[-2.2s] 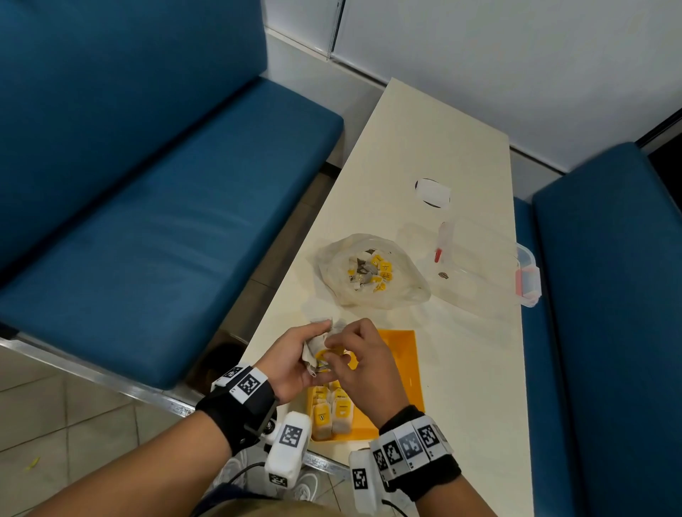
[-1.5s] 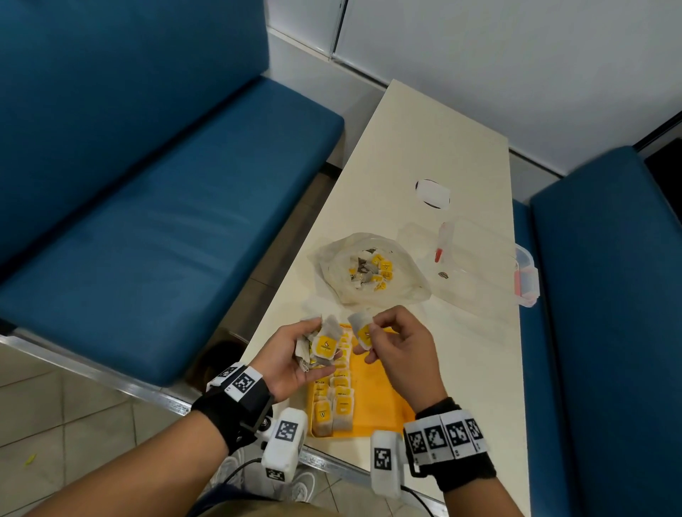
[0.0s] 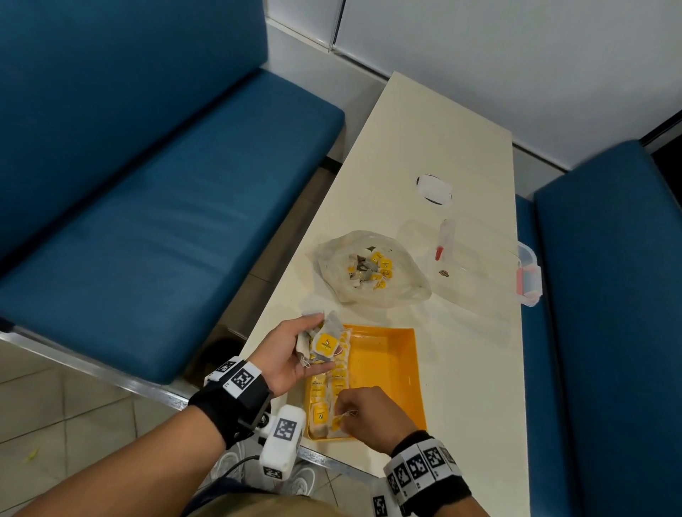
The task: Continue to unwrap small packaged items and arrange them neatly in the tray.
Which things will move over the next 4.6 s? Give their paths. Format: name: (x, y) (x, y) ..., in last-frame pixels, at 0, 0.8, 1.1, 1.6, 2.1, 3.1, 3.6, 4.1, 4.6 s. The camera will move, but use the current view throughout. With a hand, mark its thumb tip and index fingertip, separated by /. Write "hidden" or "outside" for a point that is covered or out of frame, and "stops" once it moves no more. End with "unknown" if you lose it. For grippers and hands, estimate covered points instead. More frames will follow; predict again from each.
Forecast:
bunch of yellow-tagged tea bags: (321, 342) (319, 351) (318, 353) (308, 363) (308, 353) (311, 347) (310, 348) (311, 349) (317, 351)
left hand: (323, 318)/(334, 325) (323, 328)/(332, 333) (318, 331)/(327, 333) (318, 334)/(336, 334) (318, 328)/(328, 334) (319, 326)/(324, 333) (319, 326)/(324, 331) (319, 327)/(325, 332) (326, 325)/(336, 335)
right hand: (346, 420)/(337, 414) (346, 426)/(348, 404) (337, 423)/(341, 402) (334, 369)/(304, 353) (334, 364)/(325, 358) (361, 331)/(357, 331) (355, 331)/(360, 327) (362, 330)/(363, 309) (335, 340)/(334, 326)

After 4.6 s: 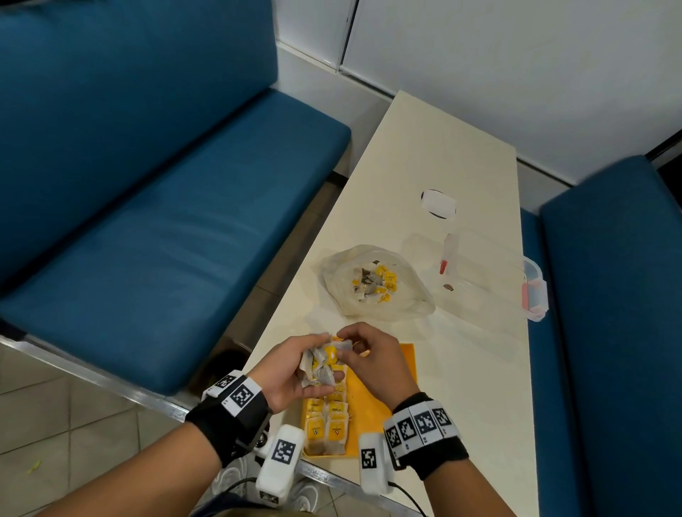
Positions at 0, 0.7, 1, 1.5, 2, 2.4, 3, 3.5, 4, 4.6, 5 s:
bunch of yellow-tagged tea bags: (321, 364) (315, 361) (311, 359) (307, 356) (308, 358) (308, 359) (321, 368) (315, 366) (312, 369) (316, 369) (316, 364)
yellow-tagged tea bag: hidden (335, 356) (347, 355) (363, 369) (358, 363) (356, 357) hidden hidden hidden hidden hidden
yellow-tagged tea bag: hidden hidden hidden hidden hidden hidden (340, 348) (344, 337) (329, 362) (340, 355) (345, 343)
left hand: (331, 337)/(340, 348) (326, 335)/(334, 343) (323, 330)/(329, 339) (319, 329)/(326, 339) (320, 333)/(328, 343) (319, 333)/(327, 343) (334, 340)/(345, 345) (323, 340)/(337, 349) (335, 344)/(335, 343) (340, 354)/(342, 342) (337, 343)/(343, 337)
right hand: (339, 352)/(338, 338) (339, 357)/(331, 344) (354, 358)/(355, 358) (375, 370)/(374, 365) (367, 362)/(363, 358) (361, 354)/(362, 354) (340, 350)/(342, 331) (349, 341)/(352, 334) (338, 360)/(337, 357) (360, 352)/(345, 335) (358, 342)/(361, 338)

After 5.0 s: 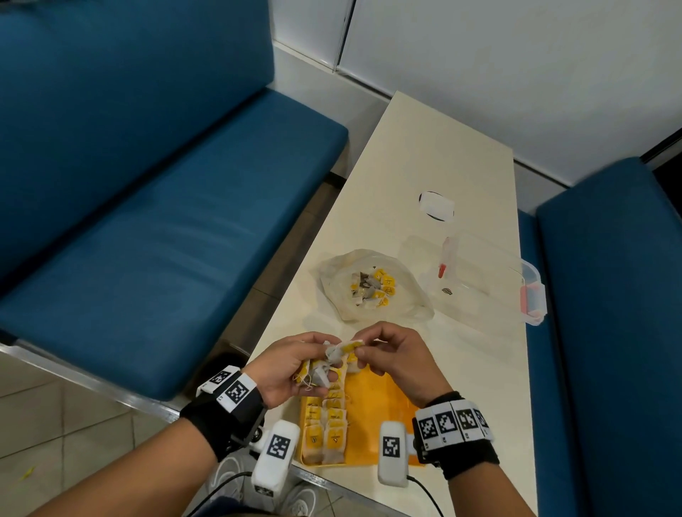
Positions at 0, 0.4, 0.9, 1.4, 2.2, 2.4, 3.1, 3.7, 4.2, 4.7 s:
bunch of yellow-tagged tea bags: (314, 372) (311, 370) (313, 373) (314, 373) (321, 372) (320, 376) (313, 377) (322, 359) (309, 358) (307, 361)
yellow-tagged tea bag: (344, 351) (371, 367) (358, 371) (354, 368) hidden hidden hidden hidden (353, 364) hidden
yellow-tagged tea bag: hidden hidden hidden hidden hidden hidden (342, 365) (351, 372) (364, 382) (355, 381)
left hand: (336, 351)/(342, 343) (330, 347)/(335, 343) (331, 351)/(335, 348) (331, 352)/(335, 349) (335, 331)/(351, 349) (339, 338)/(350, 357) (335, 361)/(331, 352) (340, 371)/(337, 356) (324, 362)/(321, 350) (322, 365)/(317, 355)
right hand: (357, 350)/(360, 346) (381, 371)/(384, 369) (364, 368)/(364, 367) (358, 363)/(361, 362) (334, 363)/(330, 340) (335, 372)/(328, 351) (345, 379)/(345, 359) (348, 375)/(354, 372) (369, 382)/(374, 377) (364, 380)/(362, 374)

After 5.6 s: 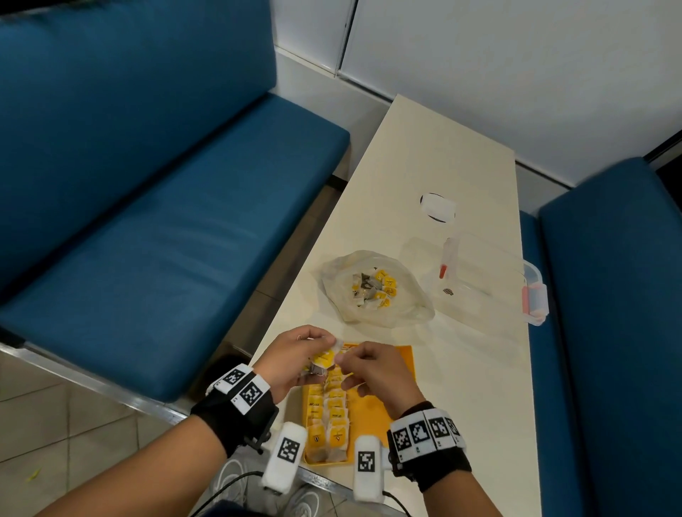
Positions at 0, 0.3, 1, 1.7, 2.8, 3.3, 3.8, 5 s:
bunch of yellow-tagged tea bags: (315, 367) (323, 367) (319, 370) (324, 359) (313, 374) (312, 372) (319, 376) (321, 345)
yellow-tagged tea bag: (328, 356) (338, 349) (363, 359) (354, 359) (356, 385) (352, 384) hidden (354, 381)
left hand: (334, 337)/(335, 341) (341, 332)/(344, 331) (344, 354)/(346, 349) (352, 369)/(351, 368) (324, 336)/(335, 351) (314, 326)/(332, 350) (324, 317)/(341, 339) (349, 353)/(346, 351)
right hand: (336, 355)/(345, 363) (335, 354)/(347, 358) (380, 357)/(373, 355) (358, 360)/(359, 356) (359, 386)/(362, 376) (352, 380)/(354, 374) (321, 372)/(322, 355) (347, 353)/(350, 350)

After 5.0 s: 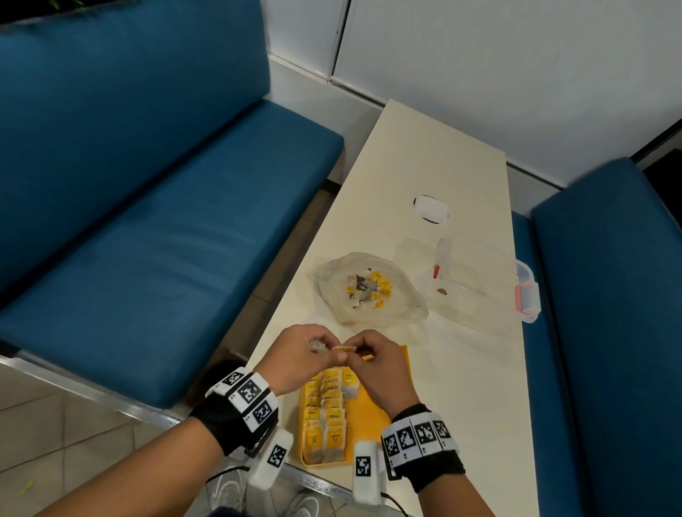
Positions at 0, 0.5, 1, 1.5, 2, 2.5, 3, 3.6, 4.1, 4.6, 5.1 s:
bunch of yellow-tagged tea bags: (317, 345) (308, 345) (287, 362) (288, 369) (298, 372) (310, 376) (316, 369) (311, 369) (297, 358) (313, 349) hidden
yellow-tagged tea bag: (343, 350) (353, 352) (365, 398) (349, 393) stops
yellow-tagged tea bag: hidden hidden hidden hidden hidden hidden hidden (326, 349) (349, 346) (342, 348) (359, 379)
left hand: (344, 353)/(341, 351) (334, 354)/(333, 342) (316, 371)/(302, 342) (311, 381)/(306, 344) (315, 367)/(302, 344) (320, 320)/(332, 323) (333, 331)/(337, 343) (325, 354)/(333, 339) (298, 338)/(318, 336) (343, 353)/(342, 348) (311, 343)/(306, 332)
right hand: (342, 353)/(345, 350) (359, 353)/(363, 355) (370, 394)/(369, 392) (356, 393)/(359, 389) (353, 387)/(360, 383) (320, 358)/(322, 358) (329, 356)/(333, 355) (347, 349)/(349, 340) (368, 351)/(362, 348) (353, 347)/(354, 345) (365, 370)/(367, 369)

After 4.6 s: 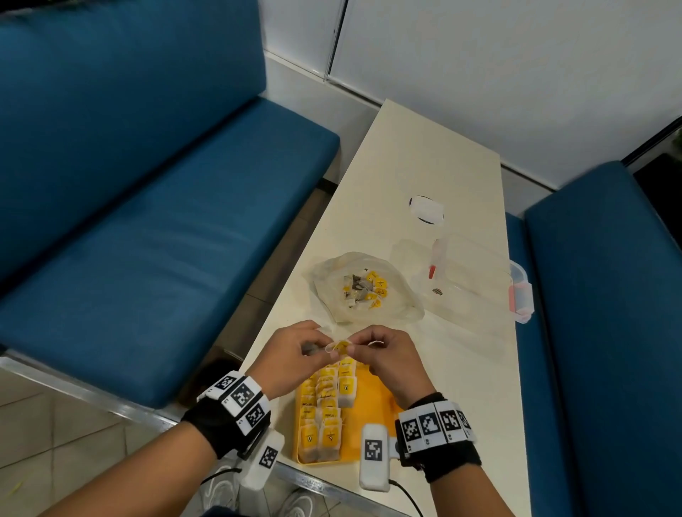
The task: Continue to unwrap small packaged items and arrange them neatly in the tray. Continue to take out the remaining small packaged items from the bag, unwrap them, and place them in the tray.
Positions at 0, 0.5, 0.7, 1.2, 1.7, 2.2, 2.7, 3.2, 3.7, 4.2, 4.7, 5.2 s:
yellow-tagged tea bag: (339, 348) (355, 379) (359, 402) (348, 400) (346, 398) (346, 393) (346, 393) (346, 393) hidden hidden hidden hidden
yellow-tagged tea bag: hidden (285, 342) (284, 350) (287, 360) (287, 361) (275, 342) (311, 362) (333, 341) (362, 399) (348, 407) stops
left hand: (340, 353)/(338, 348) (307, 342)/(302, 331) (307, 359)/(297, 337) (307, 364)/(297, 344) (307, 364)/(299, 345) (279, 344)/(289, 332) (319, 355)/(325, 341) (329, 351)/(333, 352) (313, 368)/(307, 335) (311, 375)/(304, 340) (319, 316)/(307, 304) (343, 263)/(344, 253)
right hand: (350, 347)/(351, 344) (361, 369)/(362, 368) (360, 394)/(360, 393) (352, 396)/(357, 391) (345, 397)/(351, 385) (350, 364)/(354, 356) (322, 358)/(317, 352) (333, 346)/(335, 340) (365, 393)/(365, 390) (354, 404)/(352, 399) (394, 329)/(412, 332) (414, 309)/(411, 312)

